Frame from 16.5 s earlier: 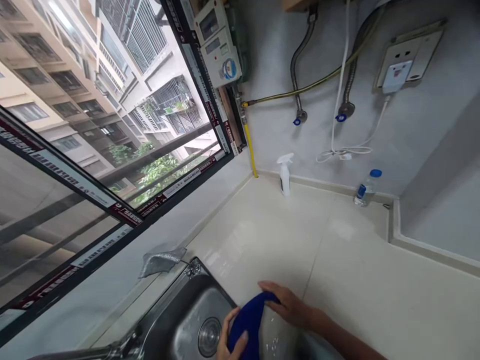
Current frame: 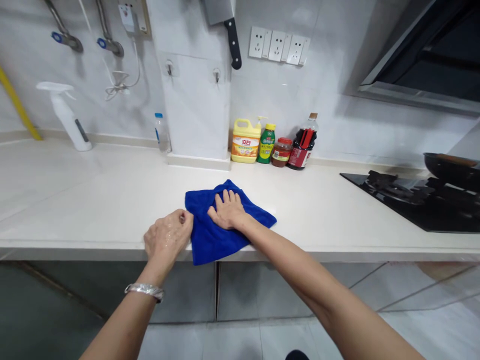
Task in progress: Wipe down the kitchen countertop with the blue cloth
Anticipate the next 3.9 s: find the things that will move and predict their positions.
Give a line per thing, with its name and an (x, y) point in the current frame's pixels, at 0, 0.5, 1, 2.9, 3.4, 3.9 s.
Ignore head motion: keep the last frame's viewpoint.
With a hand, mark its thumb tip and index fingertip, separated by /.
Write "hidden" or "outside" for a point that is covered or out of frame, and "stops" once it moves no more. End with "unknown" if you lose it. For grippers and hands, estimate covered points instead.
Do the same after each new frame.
blue cloth: (223, 219) (230, 199) (269, 198) (281, 199) (354, 202) (370, 222)
right hand: (207, 209)/(217, 195) (223, 186)/(228, 178) (263, 188)/(268, 182) (264, 205)/(264, 190) (340, 201)/(337, 193) (334, 216)/(342, 207)

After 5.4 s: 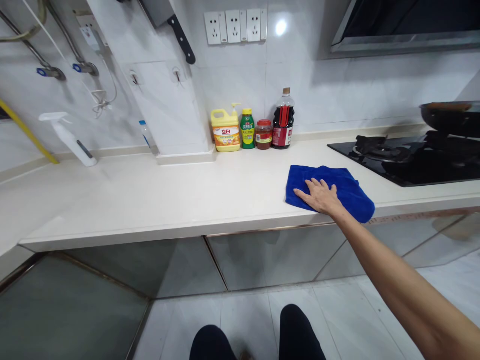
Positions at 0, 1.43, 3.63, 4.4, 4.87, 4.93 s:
blue cloth: (327, 191) (284, 197) (353, 181) (260, 192) (203, 184) (198, 184)
right hand: (295, 189)/(306, 182) (251, 204)/(262, 188) (324, 178)/(332, 172) (231, 195)/(246, 182) (174, 190)/(191, 178) (169, 190)/(185, 178)

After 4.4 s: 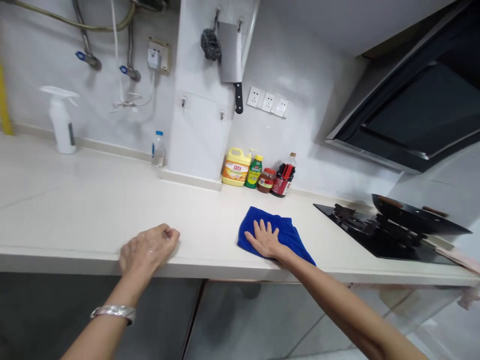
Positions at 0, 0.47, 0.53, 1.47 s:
blue cloth: (271, 236) (212, 213) (206, 211) (176, 213)
right hand: (244, 233)/(255, 222) (182, 212)/(198, 203) (175, 211)/(192, 201) (147, 223)/(159, 208)

